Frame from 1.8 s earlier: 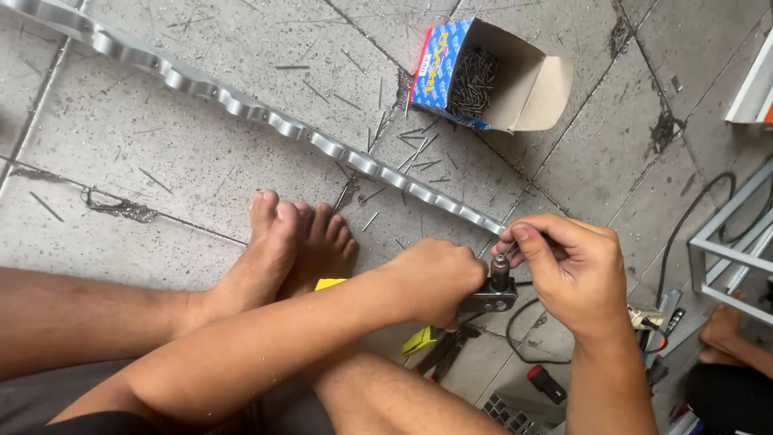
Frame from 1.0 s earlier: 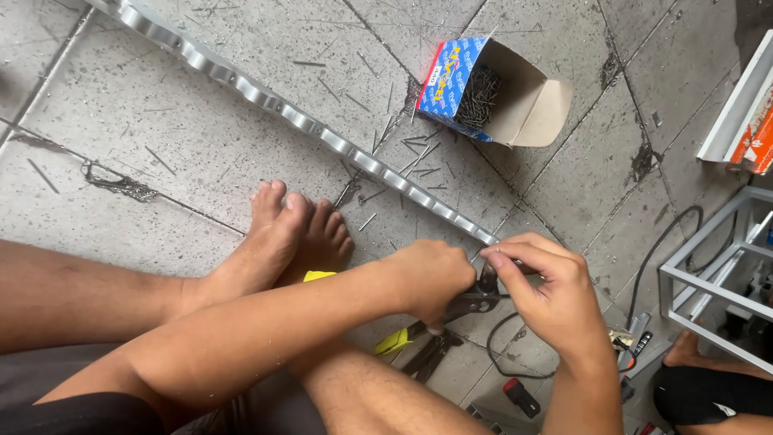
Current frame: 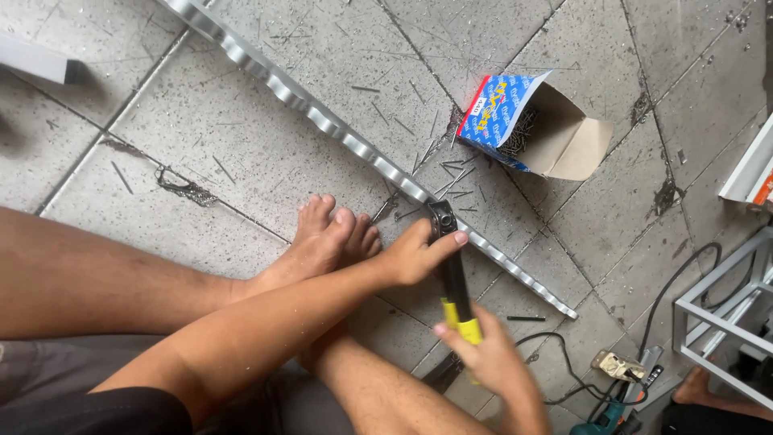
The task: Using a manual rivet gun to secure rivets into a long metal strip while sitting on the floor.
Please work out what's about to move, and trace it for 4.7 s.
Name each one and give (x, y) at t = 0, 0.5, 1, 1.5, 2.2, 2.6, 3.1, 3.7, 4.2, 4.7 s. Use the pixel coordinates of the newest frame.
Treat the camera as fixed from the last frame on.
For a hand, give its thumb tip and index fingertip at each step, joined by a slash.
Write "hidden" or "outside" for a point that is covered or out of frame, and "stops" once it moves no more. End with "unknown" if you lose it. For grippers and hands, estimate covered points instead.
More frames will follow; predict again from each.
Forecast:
left hand: (465, 239)/(451, 258) (472, 248)/(443, 275) (475, 225)/(466, 253) (475, 221)/(468, 255) (478, 218)/(472, 254) (475, 216)/(470, 252) (480, 220)/(475, 259) (479, 227)/(469, 257) (480, 223)/(474, 258) (479, 224)/(475, 257)
right hand: (440, 330)/(443, 325) (423, 330)/(419, 316) (419, 320)/(423, 318) (407, 313)/(422, 309) (427, 323)/(440, 308) (404, 303)/(422, 299) (429, 326)/(428, 313) (457, 342)/(456, 325) (418, 312)/(421, 310) (424, 294)/(427, 305)

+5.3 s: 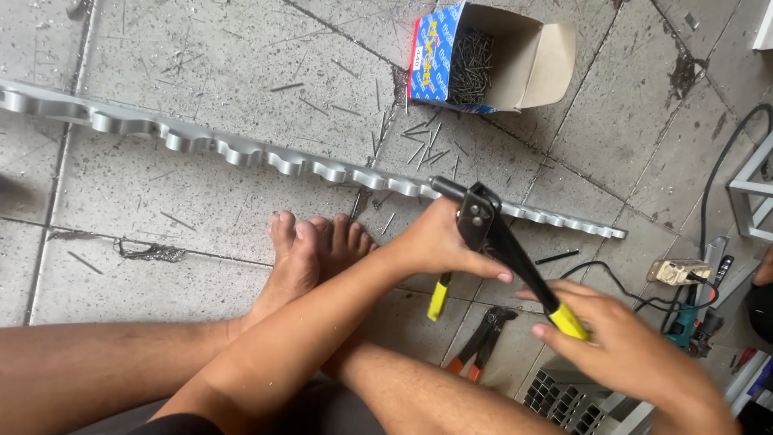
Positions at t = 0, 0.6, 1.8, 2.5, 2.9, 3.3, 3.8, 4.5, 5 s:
black rivet gun with yellow handles: (498, 242) (488, 266) (496, 296) (466, 251) (457, 254) (450, 239) (457, 219) (469, 230) (450, 220)
left hand: (501, 279)/(494, 237) (487, 295)/(476, 262) (489, 320)/(483, 275) (495, 247)/(481, 233) (470, 226)/(458, 232) (449, 213)/(451, 213) (463, 203)/(462, 224) (450, 195)/(467, 227) (471, 191)/(471, 207)
right hand: (539, 331)/(525, 301) (474, 54)/(466, 43) (469, 223)/(448, 191) (504, 328)/(484, 261) (447, 316)/(433, 285) (453, 291)/(460, 277) (450, 254)/(465, 264) (485, 292)/(493, 280) (440, 265)/(454, 267)

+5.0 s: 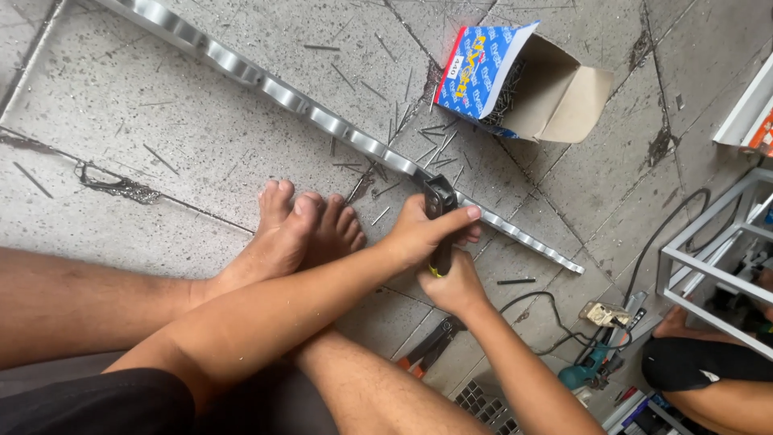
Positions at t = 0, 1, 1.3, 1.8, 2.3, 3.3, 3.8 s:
black rivet gun with yellow handles: (441, 230) (441, 235) (452, 254) (448, 242) (456, 243) (493, 252) (486, 304)
long wavy metal strip on aluminium bar: (355, 138) (355, 138) (355, 138) (355, 138) (355, 138) (355, 138) (344, 162)
left hand: (475, 209)/(468, 223) (465, 213)/(463, 218) (471, 215)/(465, 224) (476, 199)/(467, 225) (476, 190)/(478, 235) (501, 278)/(494, 247) (471, 328)/(499, 273)
right hand: (417, 269)/(429, 274) (426, 280)/(432, 281) (462, 326)/(460, 309) (421, 289)/(435, 286) (456, 314)/(454, 285) (500, 329)/(491, 309) (498, 238)/(495, 207)

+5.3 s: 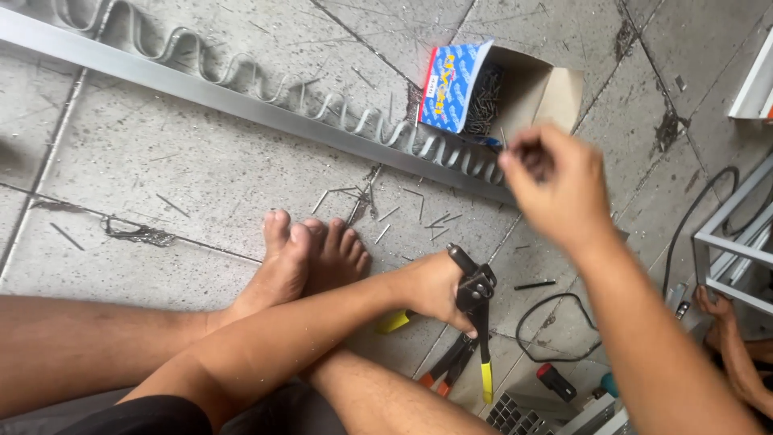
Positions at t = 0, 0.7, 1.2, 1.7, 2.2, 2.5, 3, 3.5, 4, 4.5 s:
black rivet gun with yellow handles: (477, 312) (475, 313) (471, 323) (461, 256) (462, 234) (442, 231) (437, 230) (448, 225) (435, 203) (438, 232)
long wavy metal strip on aluminium bar: (350, 139) (350, 139) (350, 139) (350, 139) (344, 137) stops
small metal rivet: (504, 138) (456, 236) (466, 244) (415, 168) hidden hidden hidden hidden hidden hidden
left hand: (471, 336)/(471, 293) (463, 339)/(472, 288) (461, 339)/(468, 297) (496, 241)/(476, 230) (365, 148)/(362, 97) (369, 146)/(377, 131) (370, 146)/(379, 142) (369, 146)/(386, 139) (455, 224)/(425, 216) (431, 180)/(443, 207)
right hand: (502, 160)/(506, 150) (459, 246)/(443, 214) (471, 253)/(456, 228) (434, 326)/(426, 270) (453, 286)/(439, 270) (454, 262)/(426, 272) (451, 262)/(428, 274) (453, 247)/(442, 275) (430, 249)/(438, 261) (446, 295)/(447, 275)

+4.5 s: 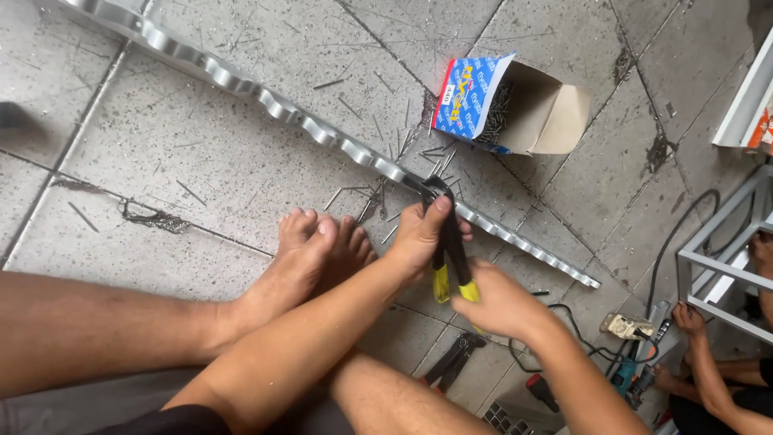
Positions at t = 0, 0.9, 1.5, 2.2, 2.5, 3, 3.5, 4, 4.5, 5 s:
black rivet gun with yellow handles: (451, 244) (448, 257) (441, 241) (449, 250) (459, 254) (452, 257) (445, 246) (446, 249) (490, 278) (481, 335)
left hand: (447, 194)/(456, 221) (440, 197)/(456, 231) (436, 194)/(454, 231) (443, 196)/(451, 228) (448, 201)/(452, 229) (448, 208)/(455, 230) (446, 200)/(456, 232) (461, 217)/(462, 237) (491, 307)/(486, 263) (473, 368)/(456, 335)
right hand: (457, 304)/(456, 286) (454, 312)/(454, 305) (424, 284)/(435, 289) (449, 314)/(452, 309) (488, 317)/(484, 313) (428, 314)/(421, 291) (412, 296)/(434, 291) (419, 290)/(423, 295) (528, 350)/(518, 320) (491, 122)/(484, 106)

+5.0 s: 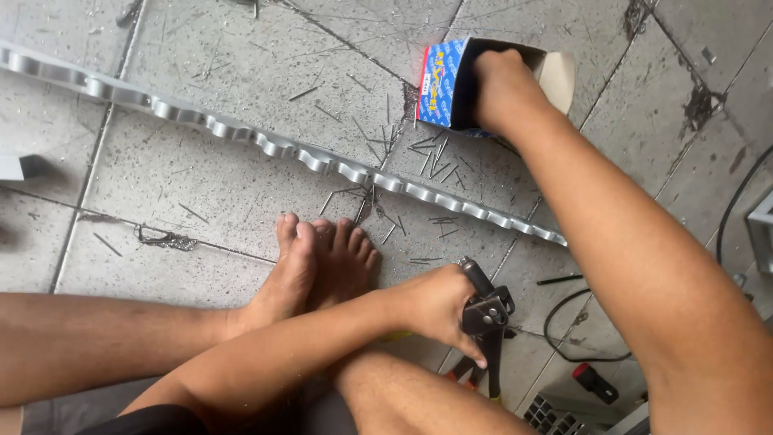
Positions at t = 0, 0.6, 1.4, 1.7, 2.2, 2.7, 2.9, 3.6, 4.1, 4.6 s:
black rivet gun with yellow handles: (488, 329) (464, 321) (470, 340) (479, 352) (452, 281) (418, 257) (417, 254) (418, 244) (411, 238) (421, 243)
small metal rivet: hidden (491, 105) (427, 257) (453, 277) (401, 201) hidden hidden hidden hidden hidden
left hand: (480, 363)/(462, 329) (458, 346)/(446, 299) (451, 360)/(451, 315) (456, 370)/(452, 327) (488, 303)/(482, 259) (428, 210)/(422, 228) (432, 206)/(424, 227) (411, 200)/(425, 230) (406, 208)/(427, 238) (401, 213)/(429, 241)
right hand: (489, 101)/(481, 85) (499, 122)/(488, 102) (443, 283)/(408, 243) (464, 297)/(430, 252) (500, 338)/(486, 249) (408, 337)/(406, 293) (404, 335)/(399, 307) (430, 320)/(436, 315) (431, 302)/(439, 300) (430, 316)/(440, 317)

